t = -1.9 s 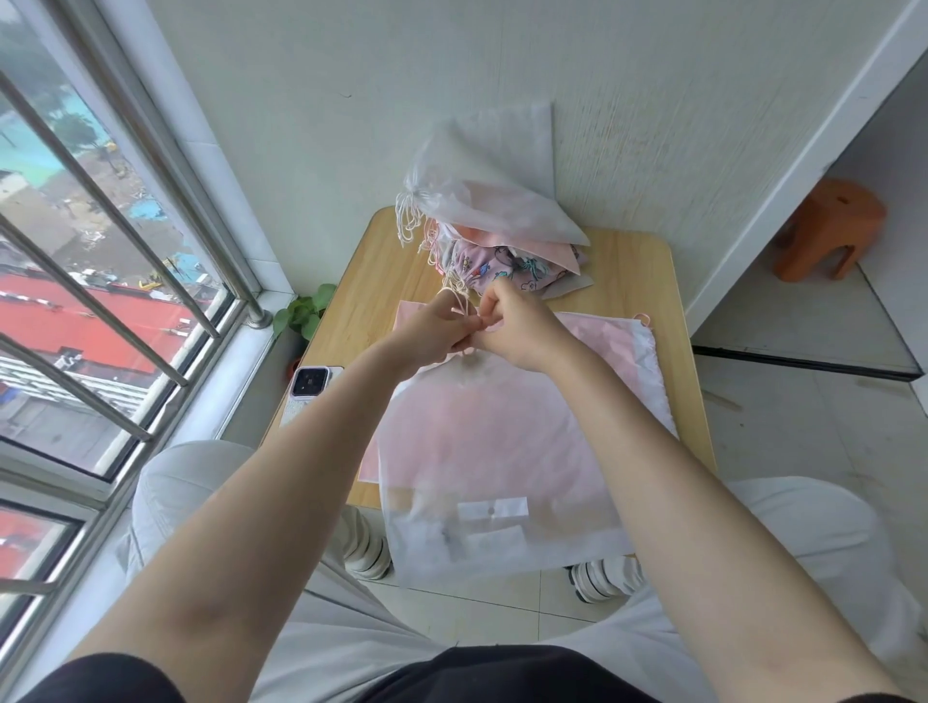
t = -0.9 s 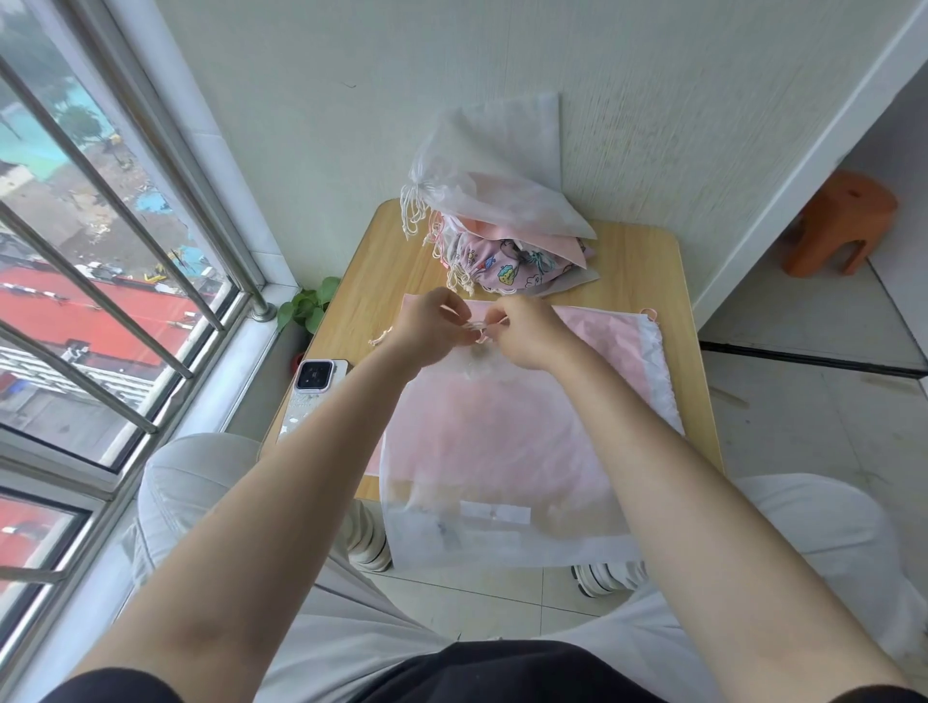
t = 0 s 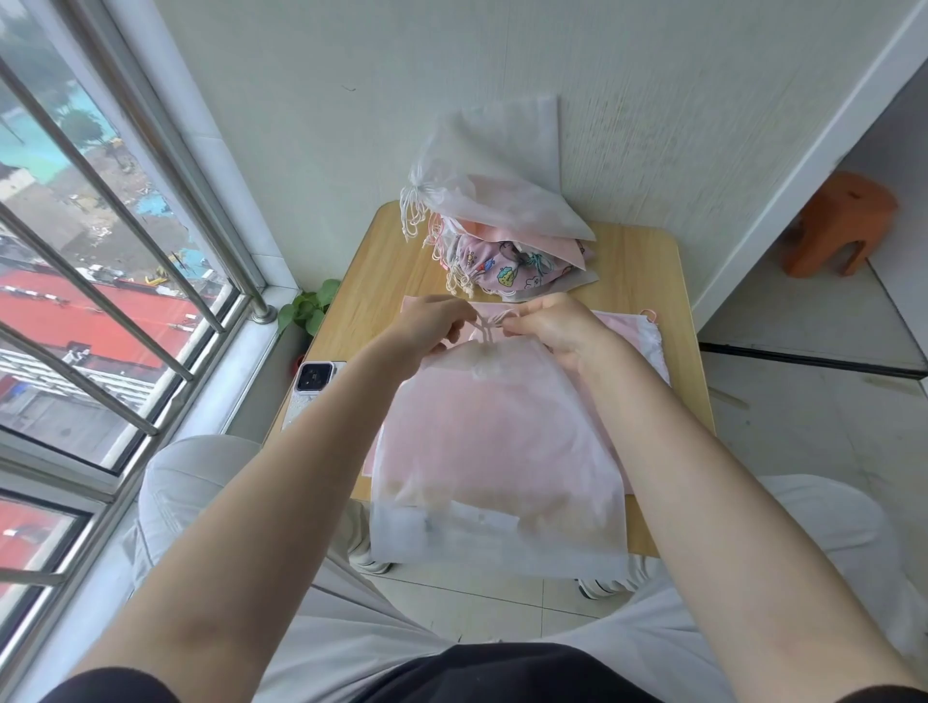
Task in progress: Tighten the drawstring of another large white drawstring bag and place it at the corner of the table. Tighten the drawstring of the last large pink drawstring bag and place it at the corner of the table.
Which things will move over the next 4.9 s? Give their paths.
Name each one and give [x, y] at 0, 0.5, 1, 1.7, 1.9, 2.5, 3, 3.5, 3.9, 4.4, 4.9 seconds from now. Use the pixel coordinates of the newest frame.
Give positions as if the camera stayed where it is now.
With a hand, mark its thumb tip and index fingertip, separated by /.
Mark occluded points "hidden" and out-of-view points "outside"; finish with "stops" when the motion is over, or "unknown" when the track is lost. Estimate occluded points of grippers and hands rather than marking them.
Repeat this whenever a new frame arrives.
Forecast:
large white drawstring bag: [496, 461] [505, 448] [517, 449] [514, 183] [494, 139] [507, 145] [512, 160] stops
large pink drawstring bag: [518, 397] [518, 397] [518, 397] [518, 397] [518, 397] [518, 397] [527, 417] [501, 469] [502, 469] [533, 408] [499, 432]
left hand: [471, 318]/[470, 326] [454, 325]/[445, 343] [450, 334]/[440, 343] [451, 184]/[447, 198] [437, 182]/[436, 193] [438, 225]/[424, 229] [485, 360]/[478, 331] [495, 389]/[488, 349] [495, 390]/[488, 349] [448, 218]/[474, 266] [418, 248]/[433, 264]
right hand: [499, 328]/[498, 323] [544, 315]/[541, 314] [540, 298]/[535, 306] [540, 144]/[537, 96] [512, 191]/[513, 167] [548, 243]/[566, 223] [537, 369]/[557, 323] [549, 341]/[559, 319] [570, 331]/[576, 327] [495, 243]/[487, 238] [449, 291]/[445, 298]

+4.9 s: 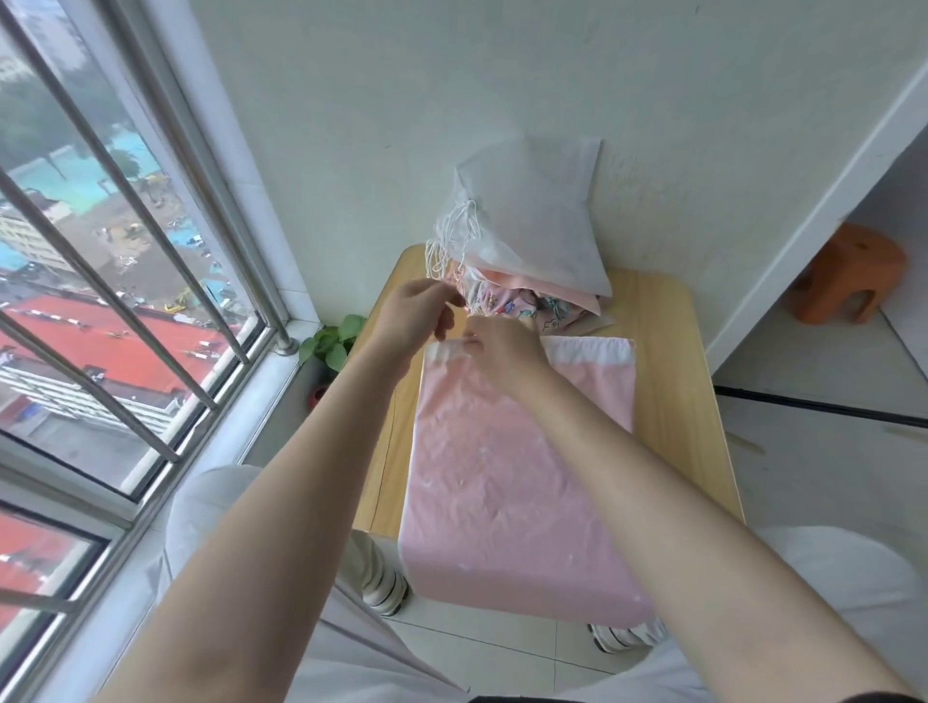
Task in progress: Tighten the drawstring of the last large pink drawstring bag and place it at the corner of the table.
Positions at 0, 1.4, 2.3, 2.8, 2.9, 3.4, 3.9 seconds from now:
large pink drawstring bag: [522, 471] [485, 498] [504, 498] [499, 487] [507, 485] [492, 492] [473, 499]
left hand: [448, 293]/[461, 308] [382, 352]/[390, 354] [419, 357]/[408, 382] [411, 364]/[390, 383] [398, 369]/[380, 384] [423, 321]/[434, 325] [403, 344]/[412, 355]
right hand: [473, 333]/[469, 339] [590, 362]/[582, 352] [602, 399]/[594, 404] [588, 372]/[594, 386] [629, 365]/[630, 378] [577, 343]/[574, 354] [606, 338]/[606, 349]

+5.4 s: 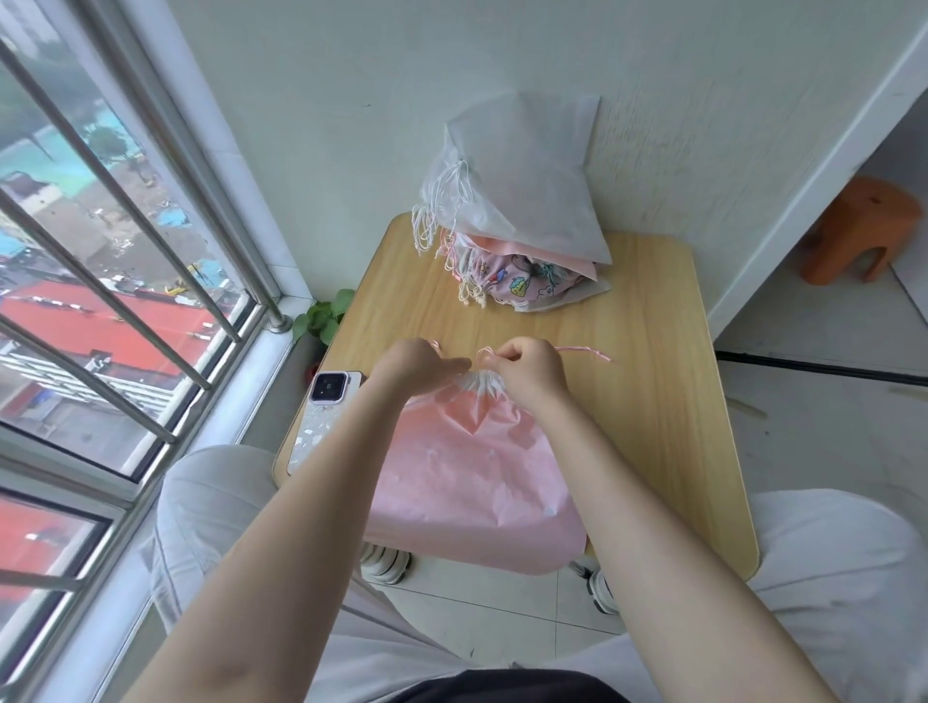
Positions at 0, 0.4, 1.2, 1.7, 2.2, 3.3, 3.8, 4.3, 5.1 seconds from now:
large pink drawstring bag: [471, 471] [475, 472] [487, 486] [492, 480] [479, 481] stops
left hand: [463, 360]/[430, 382] [476, 364]/[470, 373] [497, 368]/[501, 380] [489, 359]/[495, 367] [478, 363]/[482, 356] [489, 360]/[484, 353] [496, 359]/[492, 359] [484, 347]/[479, 354] [471, 352]/[468, 360]
right hand: [486, 355]/[491, 365] [488, 356]/[493, 370] [511, 341]/[507, 346] [507, 360]/[507, 378] [478, 451]/[475, 458] [490, 370]/[494, 352] [500, 367]/[493, 360] [492, 367]/[493, 359] [560, 291]/[575, 318]

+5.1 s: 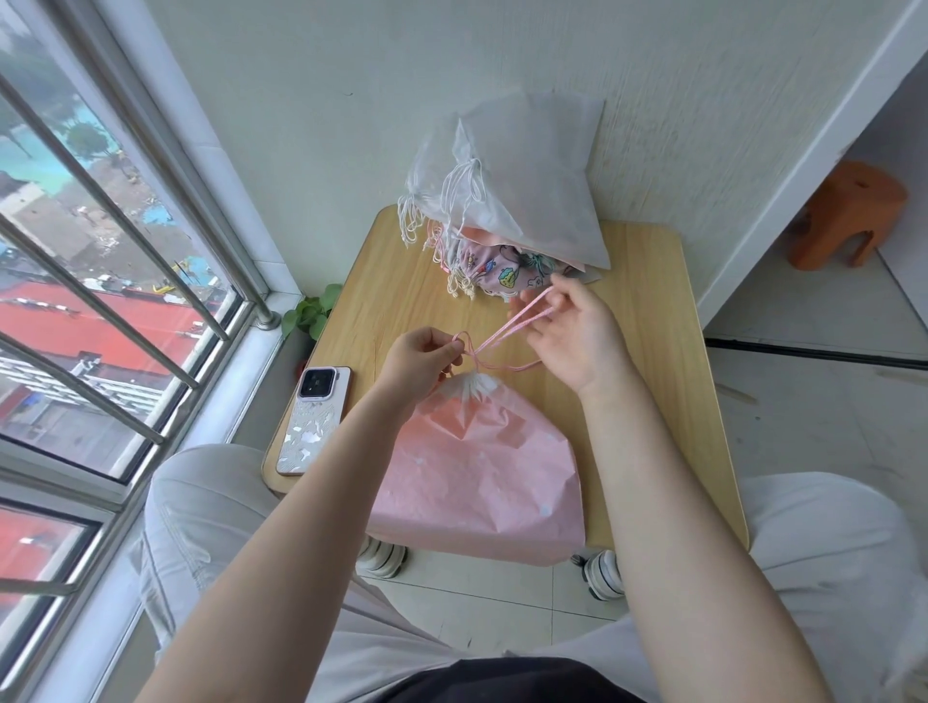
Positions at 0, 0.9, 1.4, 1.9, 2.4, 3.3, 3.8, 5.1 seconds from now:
left hand: [459, 344]/[456, 352] [426, 361]/[426, 365] [446, 346]/[468, 344] [462, 369]/[444, 380] [462, 332]/[472, 349] [469, 336]/[488, 361] [448, 342]/[462, 344] [479, 361]/[479, 353]
right hand: [546, 280]/[562, 307] [486, 363]/[504, 368] [492, 379]/[500, 361] [511, 379]/[506, 368] [505, 377]/[504, 369] [503, 304]/[492, 267] [505, 349]/[507, 349] [496, 352]/[504, 359]

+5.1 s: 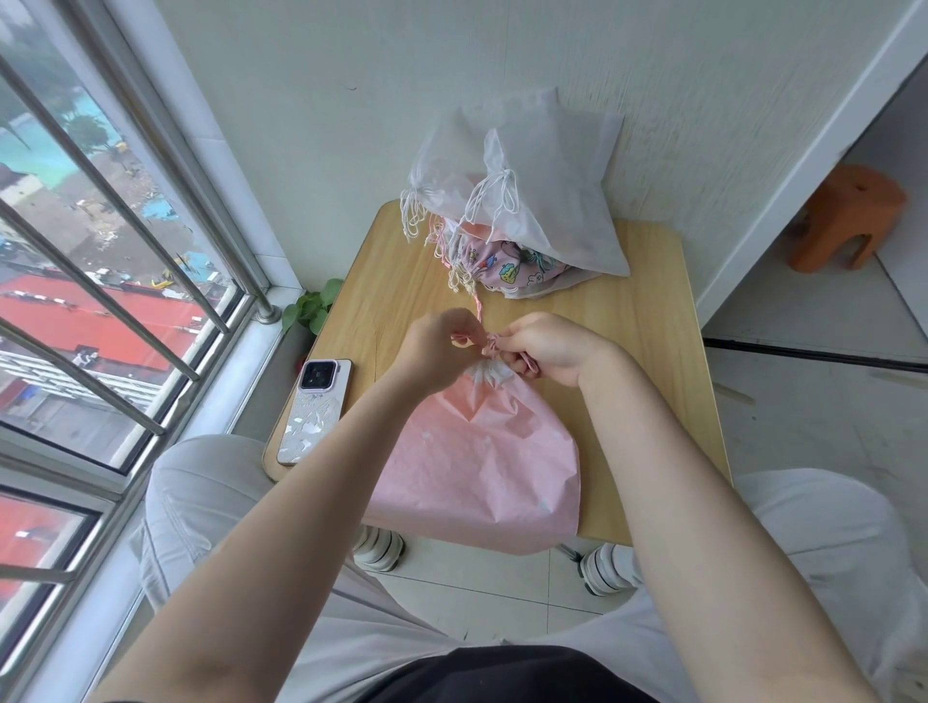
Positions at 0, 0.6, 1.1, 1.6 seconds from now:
large pink drawstring bag: [476, 458] [474, 459] [483, 443] [489, 298]
left hand: [479, 355]/[480, 346] [487, 331]/[484, 346] [461, 324]/[443, 348] [469, 262]/[464, 266]
right hand: [497, 346]/[505, 353] [507, 344]/[504, 340] [549, 310]/[550, 313] [536, 181]/[539, 183]

